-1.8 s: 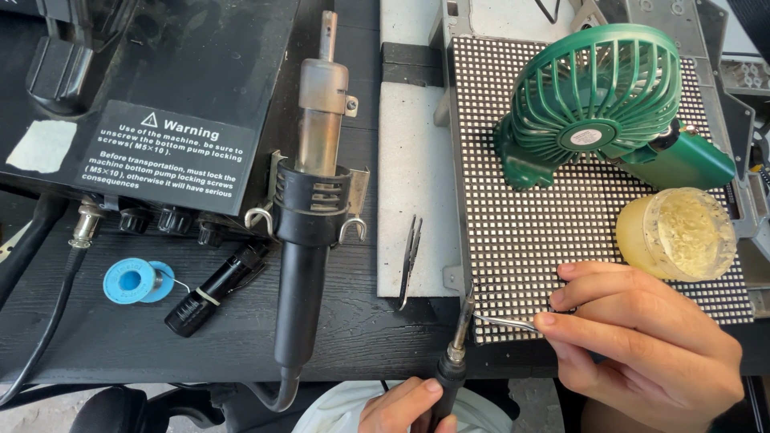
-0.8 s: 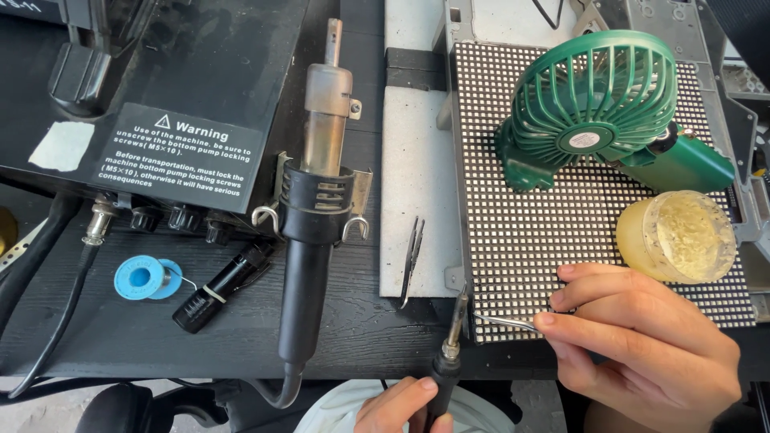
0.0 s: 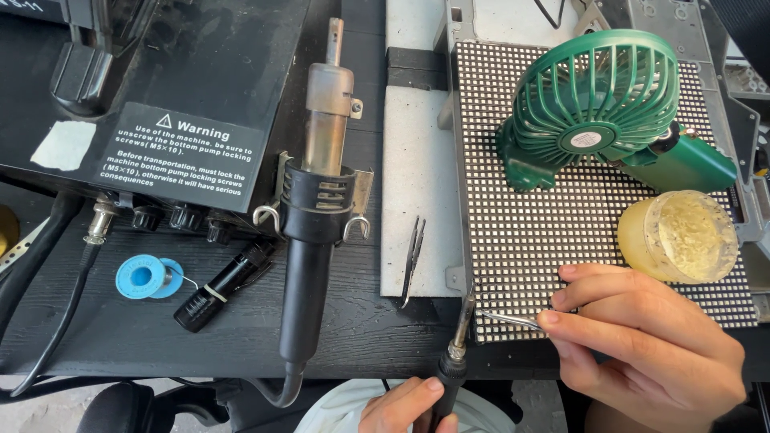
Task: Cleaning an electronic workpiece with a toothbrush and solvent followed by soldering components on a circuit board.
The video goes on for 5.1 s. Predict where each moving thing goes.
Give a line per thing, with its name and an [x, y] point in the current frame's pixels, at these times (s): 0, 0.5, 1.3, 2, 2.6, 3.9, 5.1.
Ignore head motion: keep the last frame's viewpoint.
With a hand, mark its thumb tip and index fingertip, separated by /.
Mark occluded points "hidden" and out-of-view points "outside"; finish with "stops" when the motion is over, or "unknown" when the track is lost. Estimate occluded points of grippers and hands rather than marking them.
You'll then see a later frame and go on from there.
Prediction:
black-handled soldering iron: [454, 362] [453, 365] [452, 364] [447, 366] [449, 365] [439, 354] [449, 365]
left hand: [449, 408]/[437, 373] [448, 408]/[436, 376] [450, 411]/[432, 379] [441, 410]/[426, 379] [443, 411]/[423, 383] [440, 376]/[429, 355] [443, 388]/[434, 354]
right hand: [546, 327]/[548, 317] [543, 323]/[549, 317] [546, 326]/[551, 318] [538, 321]/[541, 319] [536, 325]/[539, 318] [540, 330]/[539, 319] [545, 339]/[536, 327]

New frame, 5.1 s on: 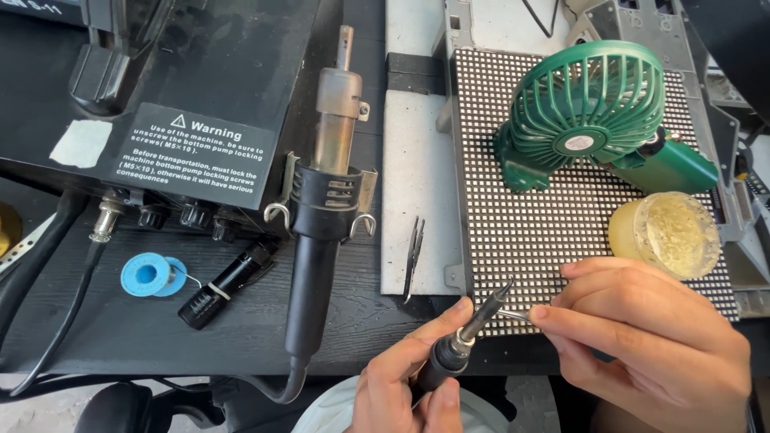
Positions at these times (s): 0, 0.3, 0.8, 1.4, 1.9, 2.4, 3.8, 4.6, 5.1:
black-handled soldering iron: [454, 350] [456, 356] [459, 358] [462, 360] [460, 358] [455, 354] [435, 348] [430, 347] [417, 346]
silver metal tweezers: [529, 316] [526, 319] hidden hidden hidden [556, 310] [506, 309] [675, 364] [556, 355]
left hand: [449, 371]/[438, 341] [454, 373]/[458, 335] [457, 375]/[463, 318] [465, 379]/[472, 313] [464, 378]/[467, 308] [459, 376]/[466, 307] [429, 373]/[427, 336] [414, 381]/[411, 342] [396, 365]/[404, 333]
right hand: [545, 325]/[537, 313] [548, 328]/[537, 315] [553, 324]/[533, 310] [551, 329]/[529, 310] [562, 322]/[537, 306] [584, 328]/[567, 299] [530, 300]/[512, 298] [696, 424]/[676, 405] [540, 359]/[536, 327]

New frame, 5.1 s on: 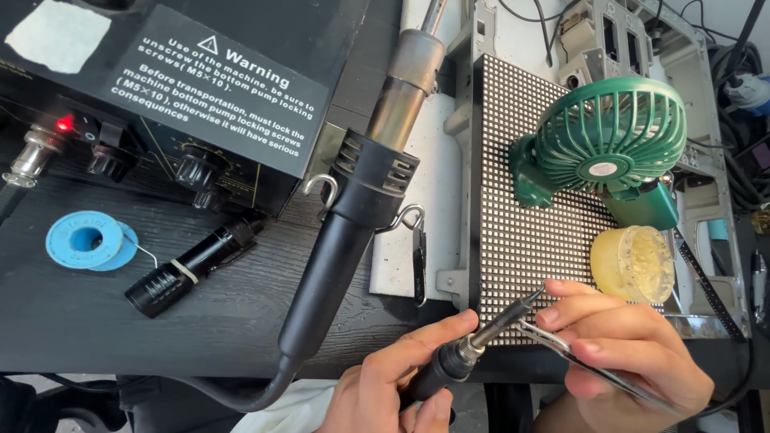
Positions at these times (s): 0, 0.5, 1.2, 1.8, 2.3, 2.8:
black-handled soldering iron: [462, 356] [461, 356] [459, 355] [433, 390] [439, 380] [444, 378]
silver metal tweezers: [599, 372] [608, 358] [600, 354] [584, 348] [578, 345] [577, 344]
left hand: [443, 376]/[441, 340] [445, 377]/[443, 334] [442, 379]/[437, 344] [405, 415]/[413, 400] [428, 414]/[413, 392] [429, 410]/[420, 387]
right hand: [584, 376]/[575, 343] [578, 366]/[557, 331] [565, 357]/[551, 327] [558, 351]/[544, 325] [553, 343]/[537, 318] [554, 342]/[536, 319]

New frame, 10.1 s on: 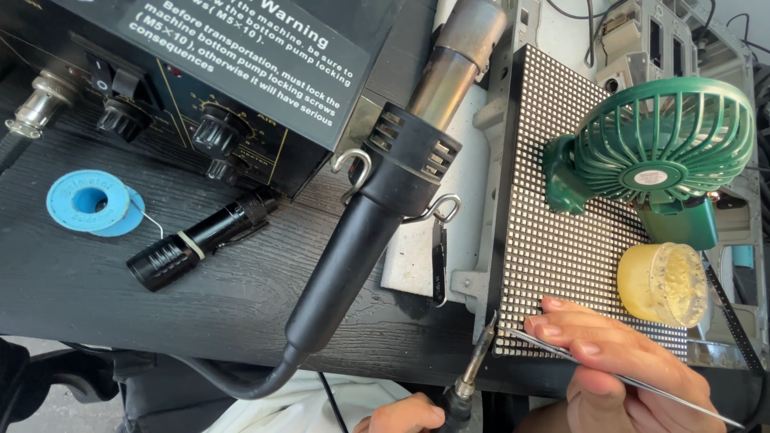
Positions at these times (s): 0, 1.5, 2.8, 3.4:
left hand: [436, 418]/[435, 424] [442, 425]/[443, 427] outside outside/[445, 422]

